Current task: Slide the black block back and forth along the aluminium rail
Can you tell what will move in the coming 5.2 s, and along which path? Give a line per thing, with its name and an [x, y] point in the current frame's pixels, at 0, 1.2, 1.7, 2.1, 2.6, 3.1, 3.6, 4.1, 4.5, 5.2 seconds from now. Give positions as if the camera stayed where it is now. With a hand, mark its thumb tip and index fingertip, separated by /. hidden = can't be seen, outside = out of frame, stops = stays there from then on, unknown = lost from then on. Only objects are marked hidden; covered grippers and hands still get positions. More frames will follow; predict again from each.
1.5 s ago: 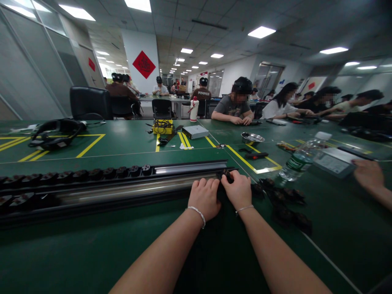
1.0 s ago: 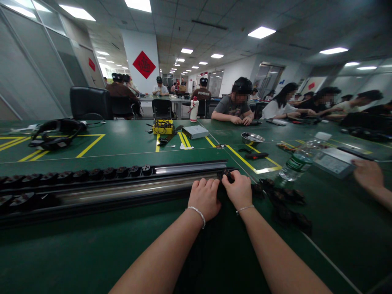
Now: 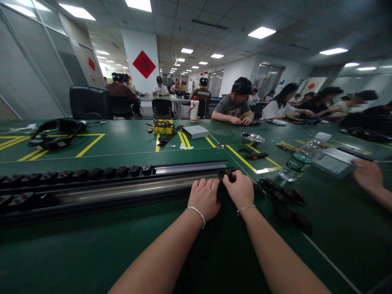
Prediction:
black round block: [231, 175] [232, 174] [232, 174] [234, 173] [235, 174] [235, 174] [236, 174] [238, 174] stops
right hand: [226, 176]/[231, 178] [229, 176]/[233, 178] [230, 176]/[233, 177] [232, 176]/[235, 176] [232, 176]/[236, 175] [232, 177]/[234, 175] [234, 176]/[236, 175] [235, 176]/[237, 174] stops

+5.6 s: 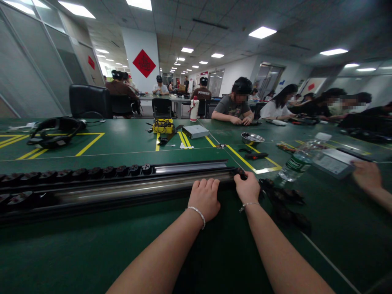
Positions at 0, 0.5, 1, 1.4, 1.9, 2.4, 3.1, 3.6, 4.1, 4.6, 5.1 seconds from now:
black round block: [241, 174] [243, 174] [242, 174] [243, 174] [246, 173] [245, 174] [247, 174] [252, 175] [253, 174] [251, 177] hidden
left hand: [217, 200]/[220, 182] [217, 199]/[220, 182] [217, 199]/[219, 183] [217, 200]/[220, 183] [217, 200]/[219, 182] [217, 199]/[219, 183] [218, 200]/[220, 182] [218, 200]/[220, 183] [217, 200]/[220, 183] [215, 200]/[218, 182] [116, 197]/[111, 179]
right hand: [238, 175]/[241, 174] [239, 175]/[242, 173] [239, 175]/[241, 173] [239, 175]/[242, 174] [242, 175]/[245, 173] [242, 175]/[244, 173] [244, 175]/[247, 174] [250, 176]/[252, 174] [252, 177]/[254, 173] [252, 180]/[249, 173] [253, 178]/[255, 167]

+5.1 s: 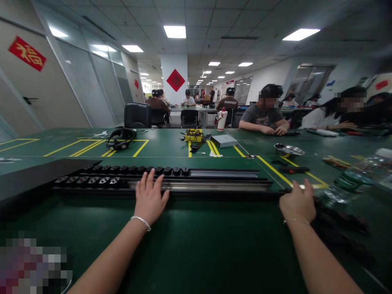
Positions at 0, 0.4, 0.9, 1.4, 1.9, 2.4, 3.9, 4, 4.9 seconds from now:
black round block: [115, 181] [115, 181] [115, 181] [119, 182] [121, 182] [124, 182] stops
left hand: [166, 190]/[162, 176] [137, 187]/[130, 180] [132, 186]/[127, 180] [132, 186]/[127, 181] [132, 186]/[128, 181] [132, 186]/[129, 181] [132, 186]/[131, 181] stops
right hand: [289, 192]/[292, 180] [210, 187]/[208, 176] [192, 187]/[191, 178] stops

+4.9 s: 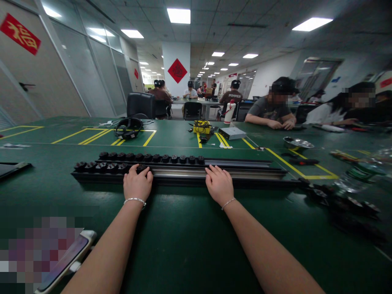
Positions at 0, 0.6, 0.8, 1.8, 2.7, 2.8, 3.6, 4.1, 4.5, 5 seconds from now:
right hand: [209, 176]/[205, 169] [209, 176]/[206, 169] [209, 176]/[205, 169] [209, 176]/[205, 169] [209, 176]/[205, 170] [209, 176]/[205, 169] [209, 176]/[206, 178] [208, 176]/[207, 181] stops

